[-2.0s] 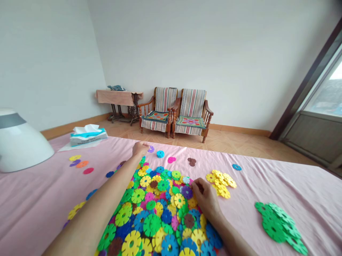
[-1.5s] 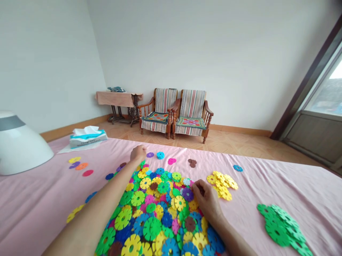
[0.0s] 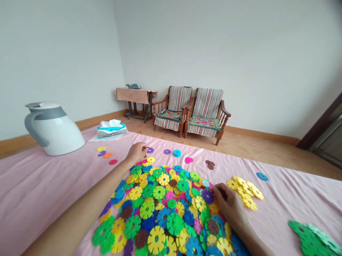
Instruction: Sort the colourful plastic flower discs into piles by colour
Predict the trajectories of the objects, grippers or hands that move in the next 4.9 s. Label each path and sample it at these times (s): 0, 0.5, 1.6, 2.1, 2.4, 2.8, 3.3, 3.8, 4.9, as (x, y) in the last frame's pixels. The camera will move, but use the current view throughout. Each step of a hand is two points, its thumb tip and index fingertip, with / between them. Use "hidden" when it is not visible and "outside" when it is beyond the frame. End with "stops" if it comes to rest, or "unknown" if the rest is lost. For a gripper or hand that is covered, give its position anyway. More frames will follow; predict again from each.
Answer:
purple flower disc: (150, 150) (167, 150) stops
left hand: (151, 150)/(149, 149) (166, 148)/(163, 146) outside/(222, 254) (177, 200)/(190, 194) (172, 200)/(172, 205) (173, 211)/(184, 204) (169, 201)/(172, 207) (166, 200)/(169, 205) outside/(192, 218)

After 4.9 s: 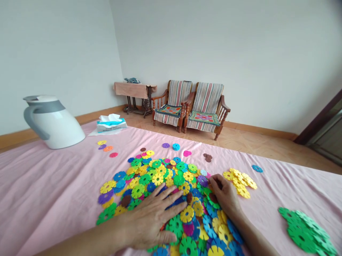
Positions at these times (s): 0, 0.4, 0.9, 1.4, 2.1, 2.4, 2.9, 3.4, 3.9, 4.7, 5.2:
purple flower disc: hidden hidden hidden (164, 185) (164, 185) (165, 182) (167, 177) (167, 154) (167, 142) (167, 144) (167, 144)
left hand: (178, 245)/(188, 204) (185, 210)/(191, 192) (146, 188)/(143, 187) (130, 190)/(136, 174) (163, 188)/(168, 183) (166, 185)/(172, 185) (166, 180)/(172, 178) (165, 154)/(162, 156) (165, 139)/(162, 138) (167, 143)/(165, 141) (192, 168)/(192, 163)

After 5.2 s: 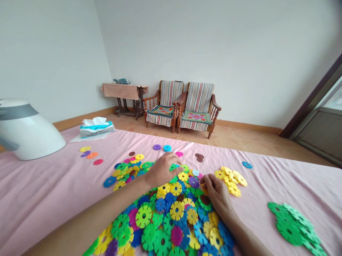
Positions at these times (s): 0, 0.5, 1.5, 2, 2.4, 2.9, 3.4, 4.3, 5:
purple flower disc: (193, 182) (193, 182) (197, 177) (177, 161) (156, 143) (157, 145) (160, 149) stops
left hand: (182, 171)/(182, 166) outside/(207, 221) (195, 178)/(193, 181) (172, 158)/(172, 160) (153, 141)/(150, 141) (153, 143)/(151, 144) (154, 142)/(151, 142) outside/(219, 240) outside/(209, 237)
right hand: (205, 175)/(202, 185) (203, 177)/(203, 184) (211, 172)/(205, 181) (205, 175)/(203, 185) stops

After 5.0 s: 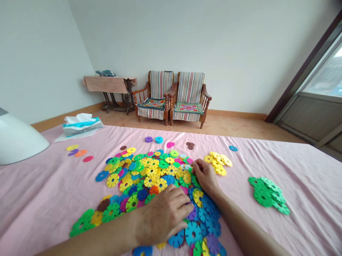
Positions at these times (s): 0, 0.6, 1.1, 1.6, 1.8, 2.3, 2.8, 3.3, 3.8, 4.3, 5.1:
purple flower disc: (192, 212) (147, 141) (146, 137) (147, 139) stops
left hand: (190, 229)/(196, 211) (150, 142)/(148, 144) (144, 133)/(142, 133) unknown
right hand: (193, 162)/(193, 170) (192, 162)/(192, 170) (191, 162)/(192, 171) (191, 162)/(192, 171) (191, 162)/(192, 171) (191, 163)/(192, 171) (191, 164)/(192, 172) (191, 164)/(192, 171) (191, 164)/(191, 171) (175, 184)/(173, 166) (180, 197)/(175, 199)

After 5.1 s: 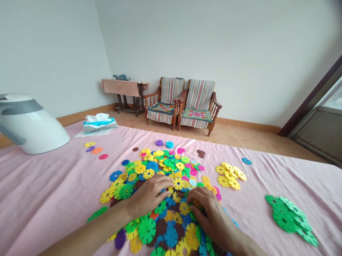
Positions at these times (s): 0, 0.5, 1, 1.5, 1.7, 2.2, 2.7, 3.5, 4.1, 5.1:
pale blue flower disc: (193, 183) (193, 183) (193, 183) (195, 173) (195, 170) (183, 142) (181, 144) (181, 144) (181, 144) hidden
pale blue flower disc: (193, 162) (193, 162) (193, 162) (193, 162) (193, 162) (193, 162) (193, 162) (193, 162) (189, 159) (181, 143)
left hand: (170, 193)/(177, 189) (176, 200)/(178, 196) (177, 204)/(172, 208) (176, 201)/(171, 207) (176, 200)/(171, 206) (175, 200)/(171, 206) (175, 200)/(171, 205) (175, 198)/(170, 206) (175, 199)/(171, 206) (176, 201)/(171, 206)
right hand: (194, 206)/(188, 207) (186, 217)/(181, 198) (201, 183)/(194, 178) (197, 179)/(192, 181) (198, 173)/(194, 175) (186, 142)/(186, 144) (184, 145)/(186, 144) (194, 162)/(195, 164) (192, 163)/(192, 160) (182, 141)/(184, 141)

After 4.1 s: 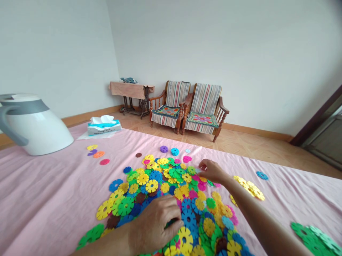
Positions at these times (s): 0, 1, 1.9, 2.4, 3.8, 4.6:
pale blue flower disc: (197, 170) (187, 150) (188, 151) (188, 151) hidden hidden
pale blue flower disc: hidden hidden hidden (210, 182) (187, 151) (188, 151)
right hand: (200, 174)/(200, 170) (188, 148)/(190, 147) (213, 185)/(212, 179) (216, 186)/(215, 184) (188, 147)/(190, 146) (211, 198)/(206, 200)

